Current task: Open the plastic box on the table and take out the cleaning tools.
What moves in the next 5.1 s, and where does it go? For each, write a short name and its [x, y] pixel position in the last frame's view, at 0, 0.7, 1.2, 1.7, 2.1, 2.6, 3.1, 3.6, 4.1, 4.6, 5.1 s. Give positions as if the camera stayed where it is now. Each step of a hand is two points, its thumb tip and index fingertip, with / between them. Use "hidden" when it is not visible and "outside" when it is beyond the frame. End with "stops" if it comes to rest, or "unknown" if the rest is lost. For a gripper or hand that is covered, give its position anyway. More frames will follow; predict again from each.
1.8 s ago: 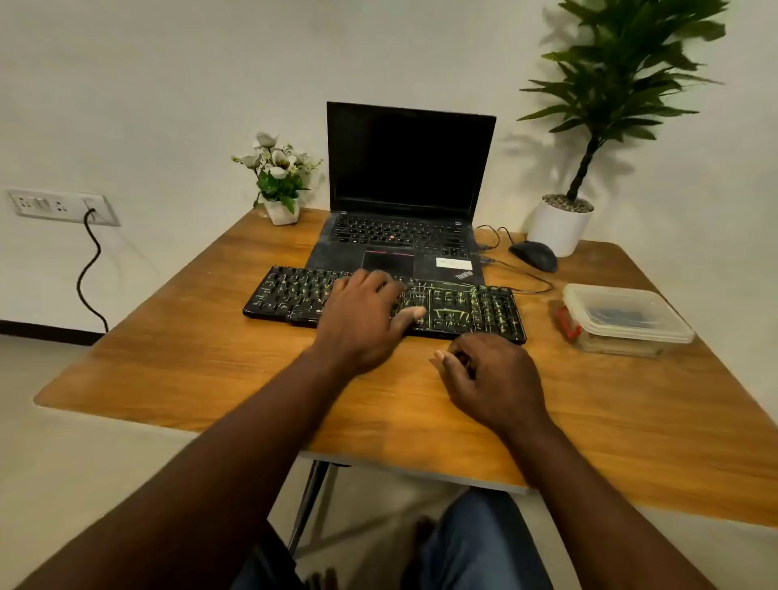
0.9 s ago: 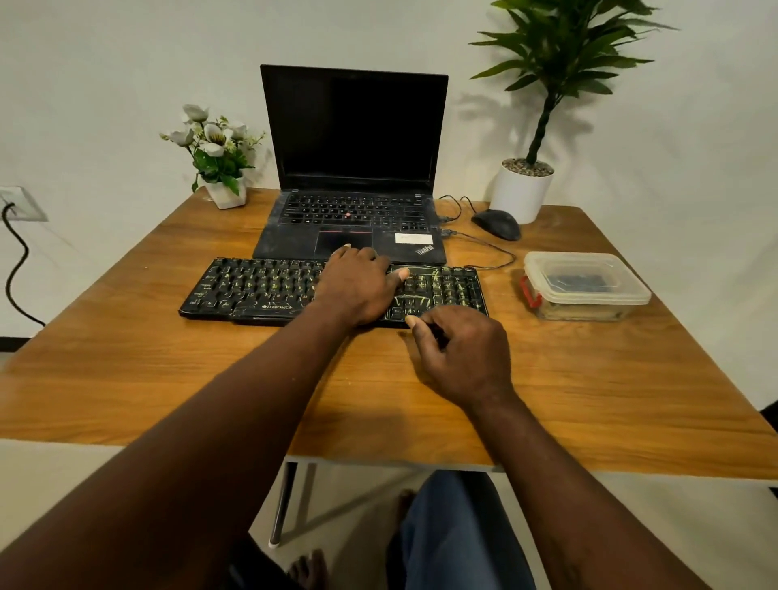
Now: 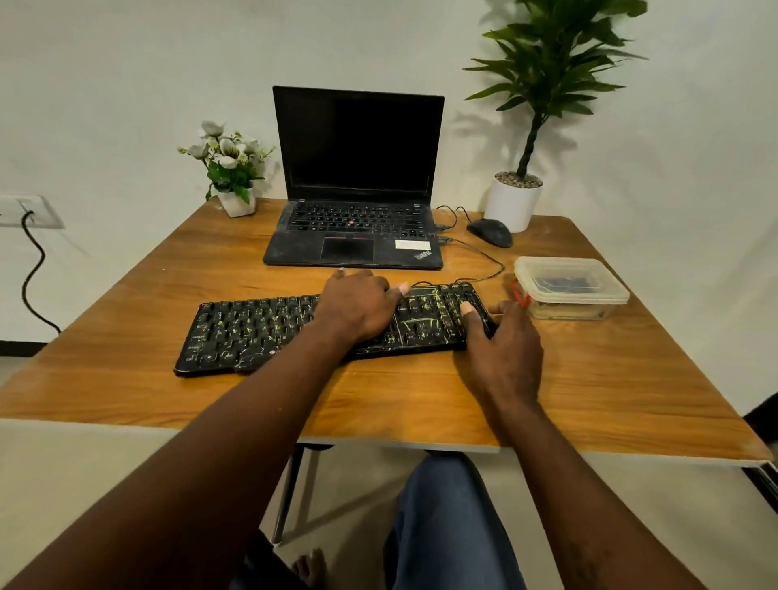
black external keyboard: [338, 326] [324, 352] stops
clear plastic box with red latch: [565, 298] [565, 298] [565, 298] [565, 298] [565, 298] [558, 298] [567, 339] [579, 345] [562, 349] stops
translucent plastic lid: [570, 280] [570, 280] [570, 280] [570, 280] [570, 280] [560, 282] [564, 322] [570, 327] [550, 291] [529, 300] [538, 294]
left hand: [402, 281]/[380, 299] [405, 310]/[381, 324] [416, 306]/[381, 327] [503, 321]/[475, 312] [539, 305]/[504, 292] [541, 286]/[512, 255] [575, 351]/[524, 279] [579, 365]/[533, 305] [563, 265]/[531, 291] [515, 296]/[498, 265] [568, 355]/[552, 321]
right hand: [473, 302]/[492, 308] [492, 319]/[498, 349] [498, 323]/[498, 351] [535, 313]/[536, 332] [610, 295]/[615, 296] [615, 293]/[624, 290] [647, 323]/[627, 343] [659, 319]/[644, 327] [630, 338]/[635, 323] [628, 335]/[637, 322] [625, 333]/[633, 322]

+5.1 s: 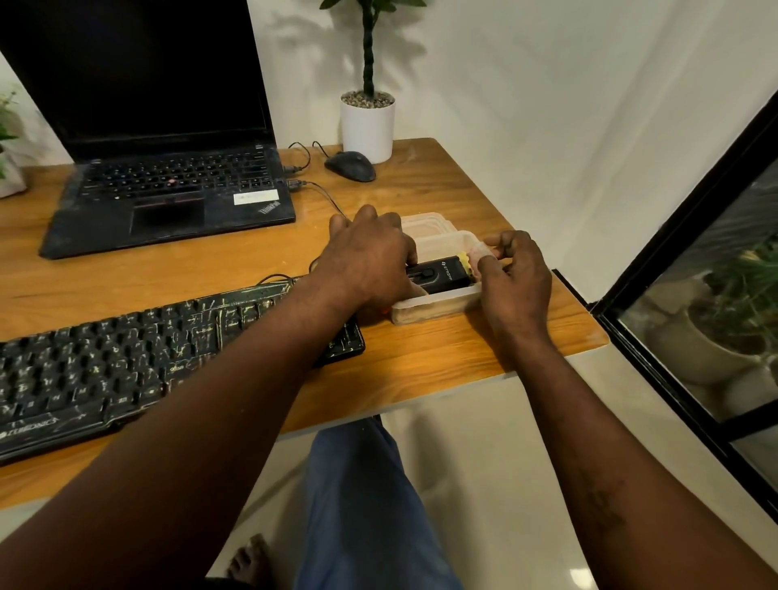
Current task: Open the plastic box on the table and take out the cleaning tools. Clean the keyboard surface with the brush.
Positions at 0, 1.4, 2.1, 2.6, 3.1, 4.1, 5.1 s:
black cleaning brush: [434, 275] [304, 284] [284, 299] [183, 313] outside outside outside
left hand: [431, 290]/[414, 256] [295, 332]/[254, 278] [275, 345]/[228, 294] [164, 389]/[108, 325] outside outside outside
right hand: [482, 254]/[489, 240] [296, 280]/[314, 262] [261, 308]/[303, 257] [154, 323]/[200, 256] outside outside outside

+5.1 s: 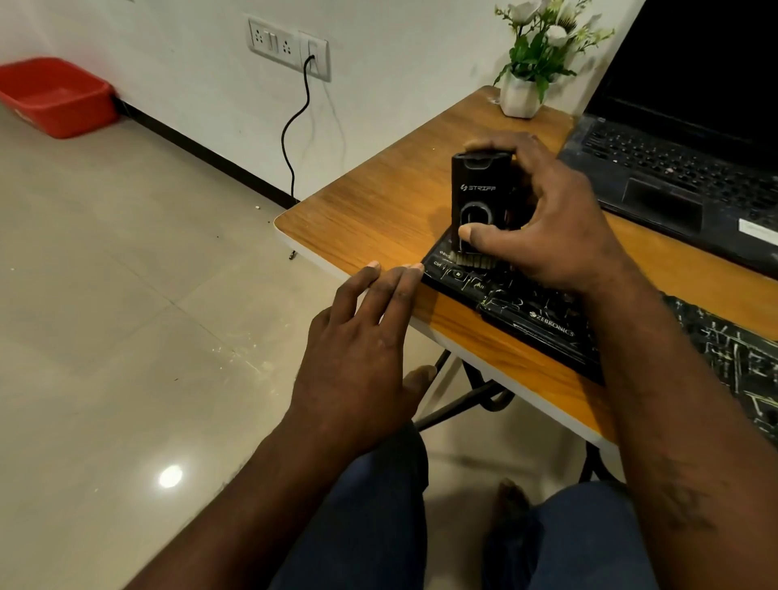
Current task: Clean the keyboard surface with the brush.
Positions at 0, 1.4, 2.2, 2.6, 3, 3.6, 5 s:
black cleaning brush: [479, 206] [444, 222] [451, 215] [447, 230] [447, 215] [490, 188] [483, 195]
left hand: [441, 365]/[413, 259] [434, 352]/[410, 256] [430, 348]/[408, 255] [432, 349]/[410, 257] [435, 346]/[409, 255] [454, 357]/[422, 254] [446, 367]/[422, 257]
right hand: [465, 227]/[477, 144] [434, 242]/[440, 154] [438, 239]/[446, 155] [438, 251]/[441, 165] [437, 241]/[443, 153] [474, 209]/[499, 127] [466, 220]/[493, 141]

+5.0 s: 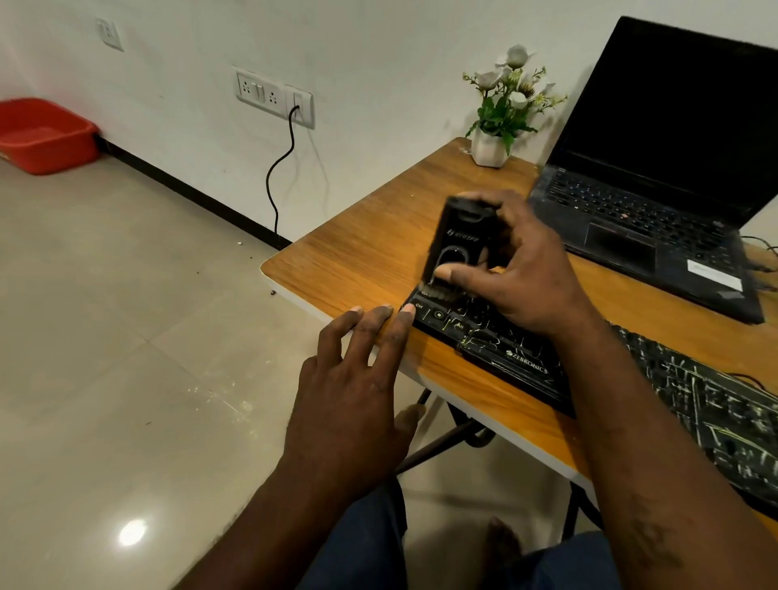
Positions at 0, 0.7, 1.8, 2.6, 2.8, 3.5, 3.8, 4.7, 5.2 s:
black cleaning brush: [458, 246] [448, 241] [459, 218] [437, 234] [436, 228] [429, 238] [456, 223] [480, 214] [475, 219]
left hand: [430, 408]/[404, 303] [430, 408]/[406, 302] [417, 386]/[404, 329] [422, 386]/[406, 323] [421, 387]/[404, 320] stops
right hand: [444, 268]/[466, 198] [433, 259]/[459, 194] [444, 237]/[469, 183] [425, 252]/[442, 194] [426, 245]/[442, 193] [423, 257]/[438, 204] [443, 241]/[466, 194] [466, 228]/[492, 193] [458, 230]/[486, 187]

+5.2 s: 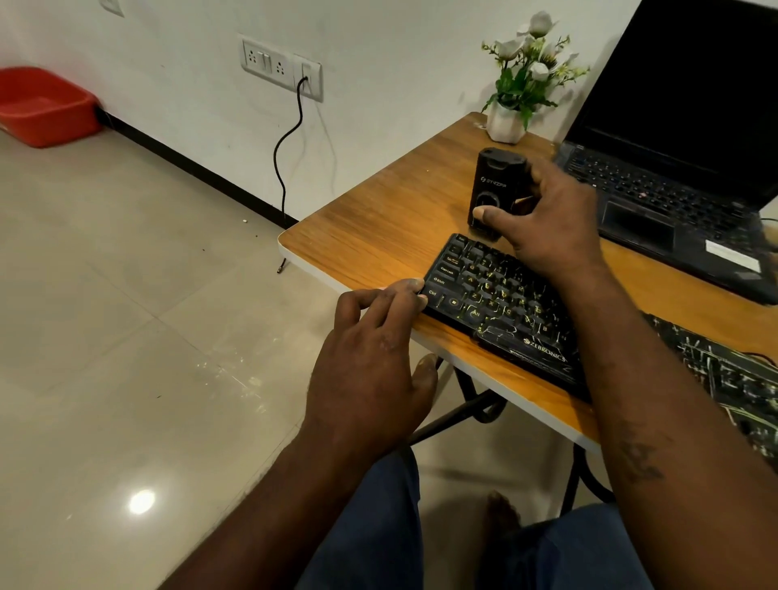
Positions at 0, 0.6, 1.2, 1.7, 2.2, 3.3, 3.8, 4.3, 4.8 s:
black cleaning brush: [496, 193] [497, 194] [488, 190] [488, 196] [517, 210] [545, 216] [512, 201] [501, 201] [503, 200]
left hand: [439, 359]/[426, 289] [427, 360]/[423, 293] [446, 227]/[441, 234] [450, 229]/[442, 233] [453, 228]/[460, 230] [452, 222]/[446, 227] [454, 224]/[468, 223] [451, 224]/[454, 233] [454, 227]/[457, 232]
right hand: [479, 205]/[509, 160] [480, 202]/[510, 161] [473, 200]/[501, 164] [475, 206]/[496, 168] [494, 231]/[518, 190] [525, 230]/[544, 191] [491, 219]/[520, 173] [486, 216]/[510, 175] [482, 214]/[509, 174]

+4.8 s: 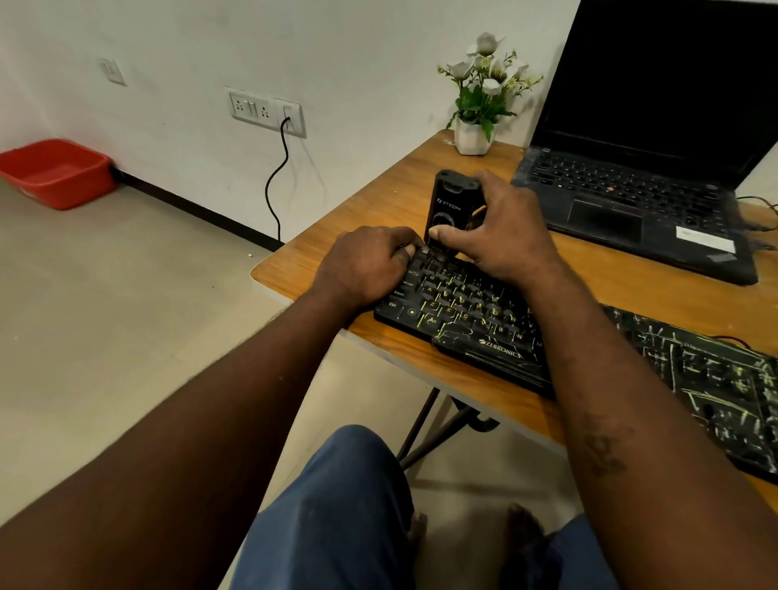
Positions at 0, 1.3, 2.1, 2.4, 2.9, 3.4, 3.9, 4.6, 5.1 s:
black cleaning brush: [451, 214] [452, 247] [426, 235] [460, 217] [447, 231] [443, 219] [439, 222] [456, 244] [461, 216]
left hand: [410, 243]/[418, 248] [416, 247]/[417, 254] [408, 247]/[411, 257] [417, 245]/[416, 253] [411, 245]/[413, 254] [409, 245]/[413, 253] [411, 240]/[407, 257] [418, 240]/[425, 247] [421, 233]/[428, 234]
right hand: [431, 230]/[454, 189] [437, 267]/[436, 235] [413, 255]/[425, 219] [438, 236]/[456, 191] [431, 246]/[444, 203] [425, 233]/[445, 194] [422, 239]/[440, 202] [442, 269]/[447, 223] [447, 233]/[462, 195]

